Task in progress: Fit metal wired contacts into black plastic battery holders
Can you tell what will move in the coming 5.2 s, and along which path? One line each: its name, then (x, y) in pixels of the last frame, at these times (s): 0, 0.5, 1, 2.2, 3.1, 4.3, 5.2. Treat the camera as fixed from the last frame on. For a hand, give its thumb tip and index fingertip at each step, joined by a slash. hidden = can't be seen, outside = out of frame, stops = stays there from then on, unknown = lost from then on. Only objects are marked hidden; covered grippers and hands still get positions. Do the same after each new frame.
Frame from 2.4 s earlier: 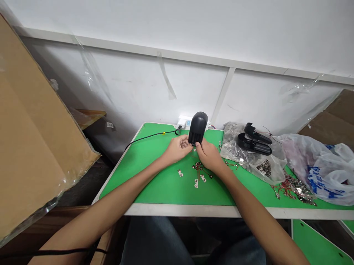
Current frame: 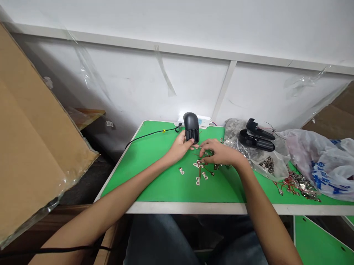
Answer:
black plastic battery holder: (191, 127) (191, 129) (191, 129) (191, 130) (195, 135) (197, 138) (198, 139)
metal contact with red wire: hidden (200, 151) (203, 149) (204, 136) (205, 131) (202, 135) (201, 135)
left hand: (198, 139)/(193, 135) (195, 140)/(193, 136) (195, 141)/(193, 136) (201, 140)/(191, 136) (193, 136)/(199, 146) (194, 138)/(203, 150) (196, 139)/(202, 154)
right hand: (203, 162)/(201, 159) (200, 160)/(200, 159) (205, 155)/(207, 156) (206, 131)/(207, 133) (208, 129)/(208, 125) (205, 130)/(209, 127) (203, 133)/(206, 130)

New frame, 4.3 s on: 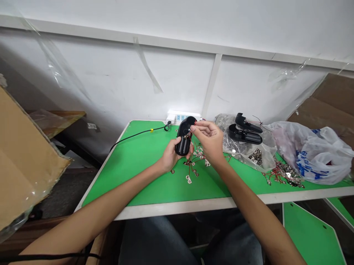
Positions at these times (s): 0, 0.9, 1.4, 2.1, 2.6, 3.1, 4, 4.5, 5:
black plastic battery holder: (185, 136) (186, 137) (183, 135) (183, 136) (183, 136) (183, 135) (179, 135) (181, 134) (178, 133)
metal contact with red wire: (190, 132) (188, 133) (183, 134) (183, 136) (182, 137) (182, 137) (178, 136) stops
left hand: (182, 137)/(192, 148) (183, 137)/(191, 153) (179, 136)/(188, 144) (179, 137)/(186, 144) (181, 135)/(185, 146) (175, 133)/(184, 147) (169, 134)/(182, 146) (179, 133)/(182, 126) (175, 136)/(177, 127)
right hand: (192, 127)/(197, 124) (190, 131)/(193, 128) (185, 137)/(182, 134) (186, 138)/(183, 137) (185, 138)/(183, 139) (184, 139)/(182, 139) (180, 139)/(177, 138) (182, 139)/(179, 138) (182, 140)/(195, 119)

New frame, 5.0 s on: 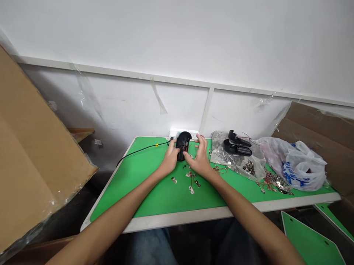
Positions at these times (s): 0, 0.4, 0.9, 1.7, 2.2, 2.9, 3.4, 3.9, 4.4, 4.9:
black plastic battery holder: (183, 146) (189, 153) (188, 153) (188, 151) (191, 151) (191, 153) (192, 153) (185, 147) (187, 148) (188, 149)
left hand: (180, 149)/(182, 141) (185, 157)/(190, 145) (185, 159)/(188, 148) (186, 156)/(187, 144) (188, 156)/(191, 144) (186, 157)/(192, 148) (187, 156)/(192, 149) (181, 144)/(184, 147) (184, 143)/(186, 150) (188, 147)/(189, 147)
right hand: (187, 152)/(197, 134) (189, 157)/(193, 137) (187, 160)/(191, 140) (188, 157)/(193, 138) (189, 157)/(189, 144) (188, 159)/(191, 147) (189, 158)/(191, 147) (185, 155)/(191, 141) (191, 150)/(189, 150) (189, 151)/(188, 152)

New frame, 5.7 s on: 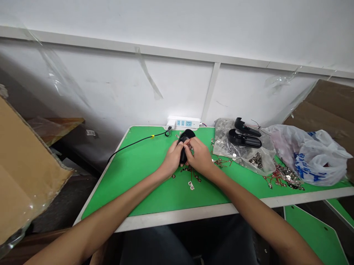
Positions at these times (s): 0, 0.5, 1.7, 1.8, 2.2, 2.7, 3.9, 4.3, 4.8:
left hand: (185, 141)/(186, 145) (185, 142)/(186, 146) (192, 153)/(189, 134) (192, 154)/(188, 135) stops
right hand: (186, 146)/(184, 148) (186, 146)/(184, 148) (190, 141)/(192, 144) stops

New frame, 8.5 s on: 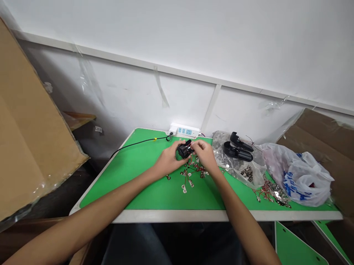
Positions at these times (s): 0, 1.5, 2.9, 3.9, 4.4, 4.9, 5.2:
black plastic battery holder: (185, 149) (184, 149) (185, 154) (187, 155) stops
metal contact with red wire: (190, 146) (189, 142) (190, 157) (192, 160) (195, 162) stops
left hand: (189, 158)/(186, 143) (186, 158)/(186, 140) (185, 160)/(190, 145) (187, 165)/(192, 149) (188, 169)/(192, 151) (184, 159)/(191, 153) (183, 157)/(190, 153)
right hand: (192, 142)/(192, 148) (186, 143)/(188, 141) (194, 139)/(184, 141) (193, 144)/(184, 144) (194, 143)/(185, 145) stops

